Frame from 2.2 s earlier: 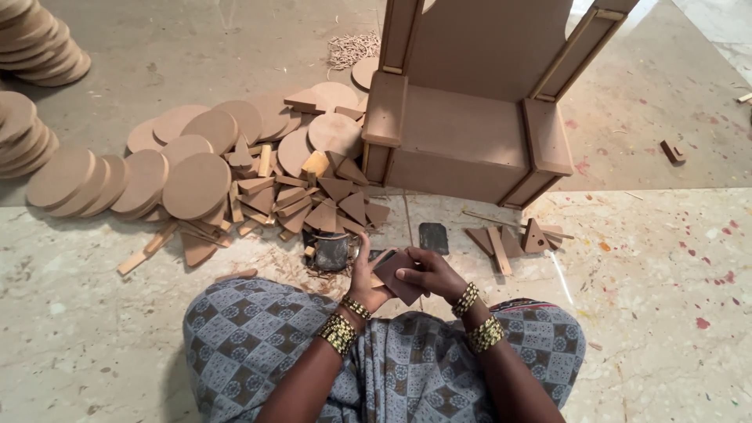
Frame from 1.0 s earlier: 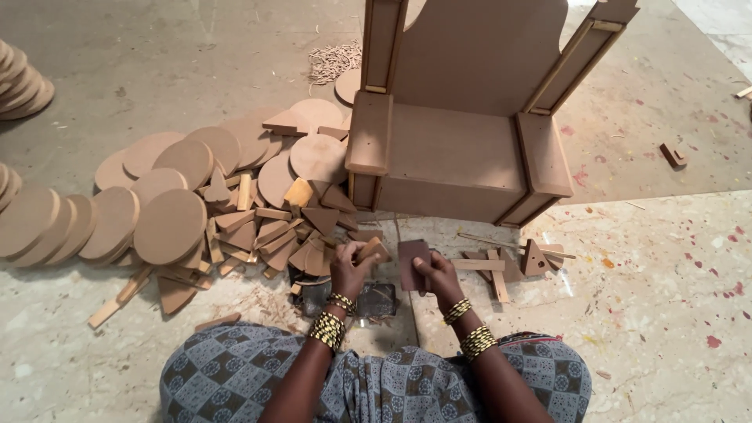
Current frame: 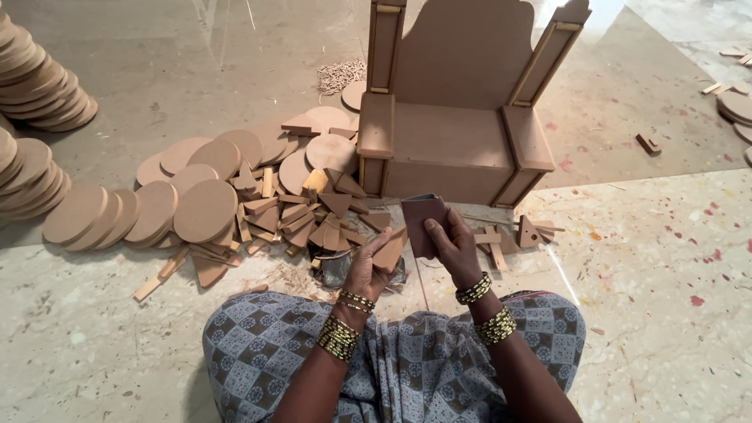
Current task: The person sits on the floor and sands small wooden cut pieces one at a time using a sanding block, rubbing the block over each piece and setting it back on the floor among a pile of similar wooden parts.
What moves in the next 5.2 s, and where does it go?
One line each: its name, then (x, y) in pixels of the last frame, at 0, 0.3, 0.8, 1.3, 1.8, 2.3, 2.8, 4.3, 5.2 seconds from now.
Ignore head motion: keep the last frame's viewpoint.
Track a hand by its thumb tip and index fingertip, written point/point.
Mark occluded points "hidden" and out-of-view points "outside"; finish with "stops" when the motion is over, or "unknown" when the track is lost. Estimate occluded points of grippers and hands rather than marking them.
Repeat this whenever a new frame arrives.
folded dark sandpaper block: (424, 224) (422, 222) (420, 222) (401, 250) (410, 235) (417, 235) (433, 227) (424, 224) (422, 239)
left hand: (384, 232)/(392, 232) (380, 231)/(391, 235) (383, 232)/(391, 235) (380, 229)/(387, 230) (384, 232)/(390, 237) (382, 224)/(390, 223) (417, 253)/(386, 208) (366, 247)/(398, 242) (423, 257)/(415, 214)
right hand: (427, 223)/(426, 217) (425, 225)/(426, 215) (425, 219)/(426, 213) (413, 238)/(411, 232) (415, 234)/(413, 219) (425, 228)/(415, 222) (433, 224)/(429, 217) (421, 225)/(422, 216) (424, 241)/(415, 232)

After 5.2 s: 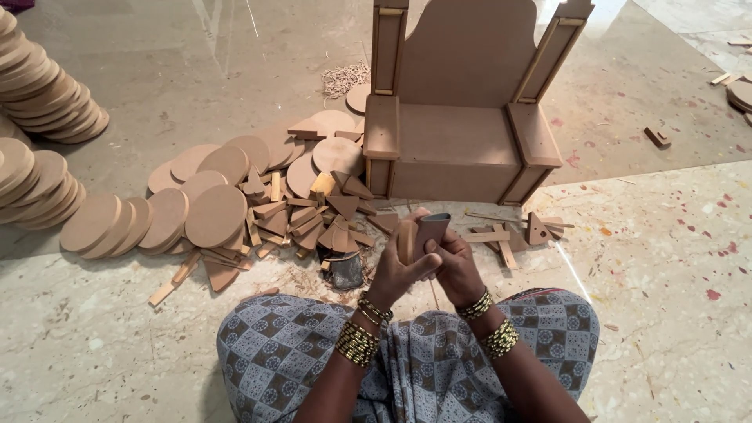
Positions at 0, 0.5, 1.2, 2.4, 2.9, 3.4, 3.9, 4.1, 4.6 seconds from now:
folded dark sandpaper block: (430, 239) (461, 214) (409, 240) (434, 223) (437, 220) (440, 219) (410, 240) (427, 221) (401, 254)
triangular wooden piece: (407, 241) (400, 236) hidden (411, 255) (418, 250) (413, 251) (403, 266) (404, 256) (404, 250)
left hand: (433, 256)/(423, 214) (418, 235)/(413, 212) (422, 250)/(413, 235) (425, 255)/(423, 235) (416, 249)/(416, 236) (407, 235)/(424, 229) (399, 241)/(411, 237) (397, 234)/(407, 235) (383, 240)/(393, 233)
right hand: (433, 241)/(423, 232) (462, 216)/(453, 208) (423, 236)/(426, 216) (441, 222)/(437, 207) (441, 221)/(439, 212) (447, 217)/(444, 201) (423, 240)/(426, 214) (429, 225)/(434, 203) (411, 251)/(411, 229)

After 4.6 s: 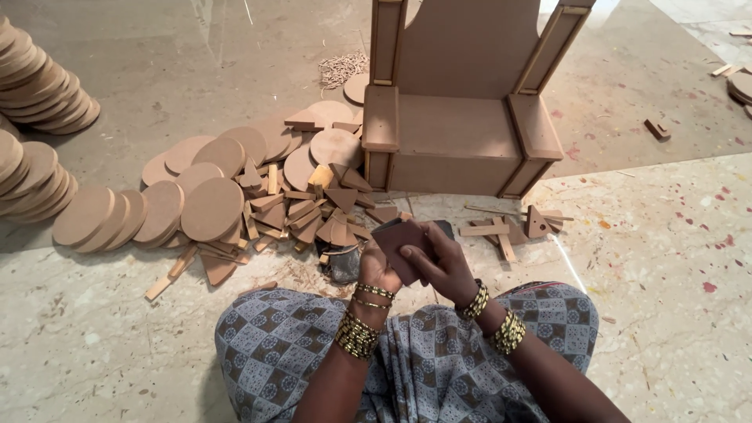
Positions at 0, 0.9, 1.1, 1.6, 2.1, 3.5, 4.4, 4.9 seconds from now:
folded dark sandpaper block: (401, 248) (430, 226) (422, 241) (419, 229) (408, 236) (411, 237) (466, 225) (428, 247)
triangular wooden piece: (404, 244) (404, 231) (394, 236) (396, 246) (390, 250) (386, 251) (518, 227) (518, 227)
left hand: (382, 234)/(392, 227) (370, 218)/(399, 204) (358, 229)/(403, 211) (365, 234)/(398, 218) (360, 239)/(405, 219) (353, 238)/(384, 217) (380, 238)/(379, 241) (345, 254)/(331, 238)
right hand: (411, 245)/(411, 223) (433, 224)/(426, 216) (427, 239)/(421, 226) (421, 231)/(428, 203) (418, 234)/(425, 204) (408, 241)/(409, 221) (478, 233)/(479, 222) (433, 249)/(440, 243)

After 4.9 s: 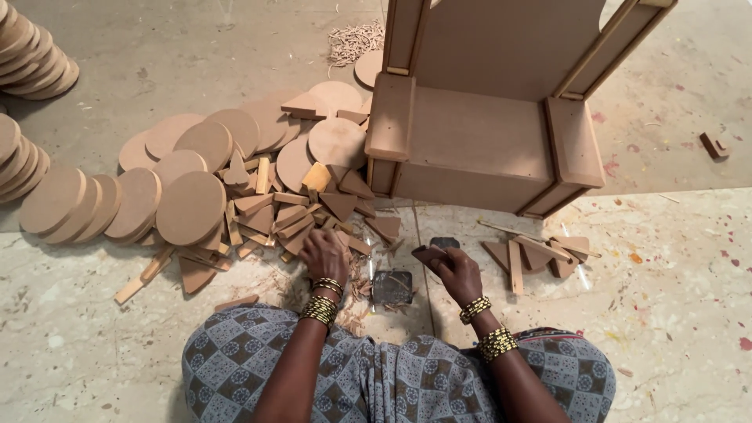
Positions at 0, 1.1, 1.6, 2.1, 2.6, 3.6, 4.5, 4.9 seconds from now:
folded dark sandpaper block: (430, 257) (441, 239) (433, 246) (422, 264) (425, 265) (418, 266) (438, 250) (429, 265)
triangular wooden piece: hidden (391, 259) (400, 259) (399, 267) (403, 261) (393, 268) (408, 264) (404, 281)
left hand: (341, 254)/(327, 236) (387, 237)/(392, 245) (394, 238)/(398, 242) (393, 234)/(391, 231) (381, 237)/(412, 247) (374, 237)/(396, 256) (400, 247)/(415, 255) (423, 296)/(420, 259)
right hand: (436, 261)/(444, 255) (441, 237)/(444, 220) (433, 245)/(435, 230) (428, 259)/(423, 247) (428, 272)/(429, 263) (422, 261)/(421, 246) (439, 249)/(436, 238) (437, 260)/(430, 246)

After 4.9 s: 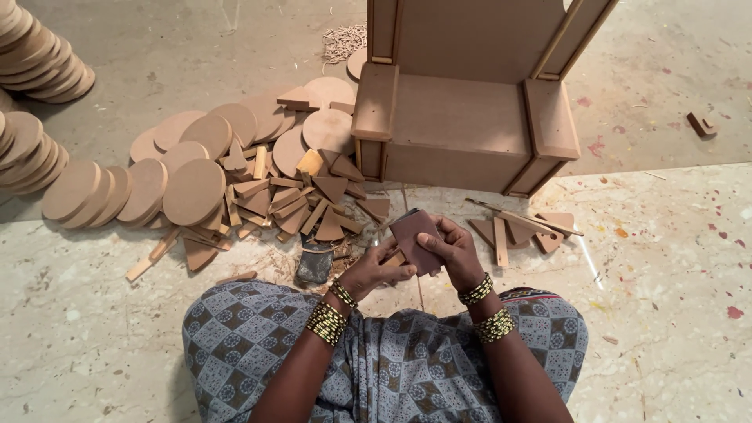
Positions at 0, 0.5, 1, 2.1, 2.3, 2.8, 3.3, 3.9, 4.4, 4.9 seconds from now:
folded dark sandpaper block: (417, 241) (429, 231) (424, 236) (421, 239) (426, 233) (437, 223) (424, 233) (431, 226) (440, 218) (430, 226)
triangular wooden piece: (395, 258) (403, 250) (395, 250) (395, 249) (395, 239) (397, 236) (393, 236) (394, 227) (392, 224) (398, 238)
left hand: (412, 270)/(411, 239) (403, 269)/(410, 238) (406, 266)/(407, 242) (413, 265)/(405, 231) (411, 253)/(402, 214) (387, 232)/(389, 229) (385, 229)/(389, 227) (382, 228)/(386, 225) (395, 234)/(390, 219) (396, 247)/(393, 232)
right hand: (423, 235)/(418, 223) (437, 222)/(429, 220) (424, 232)/(422, 218) (424, 234)/(421, 224) (429, 227)/(425, 221) (441, 219)/(438, 211) (427, 233)/(427, 220) (435, 225)/(434, 212) (443, 219)/(439, 211) (433, 223)/(433, 208)

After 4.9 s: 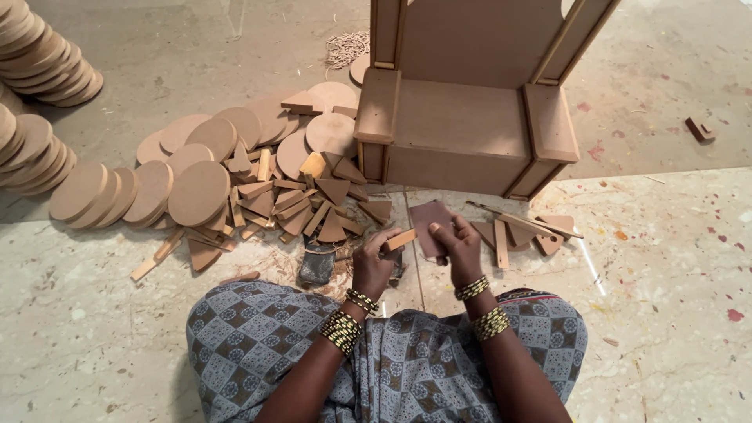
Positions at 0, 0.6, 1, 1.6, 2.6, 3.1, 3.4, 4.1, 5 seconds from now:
folded dark sandpaper block: (431, 228) (412, 252) (466, 232) (433, 237) (429, 241) (430, 236) (433, 226) (430, 226) (430, 235)
triangular wooden piece: (399, 240) (406, 236) (446, 229) (510, 218) stops
triangular wooden piece: hidden hidden hidden hidden (382, 246) (393, 256) (397, 238) stops
dark square packet: (388, 267) (388, 267) (388, 267) (388, 267) (388, 267) (405, 294) (416, 306) stops
left hand: (398, 249)/(395, 234) (403, 262)/(401, 226) (356, 231)/(350, 222) (349, 237)/(324, 221) (385, 253)/(373, 220) (401, 242)/(393, 232) (388, 225)/(396, 222) stops
right hand: (434, 225)/(435, 211) (425, 255)/(421, 248) (469, 232)/(476, 228) (437, 234)/(439, 231) (431, 237)/(430, 233) (433, 232)/(432, 230) (441, 222)/(437, 226) (429, 225)/(433, 216) (432, 232)/(425, 226)

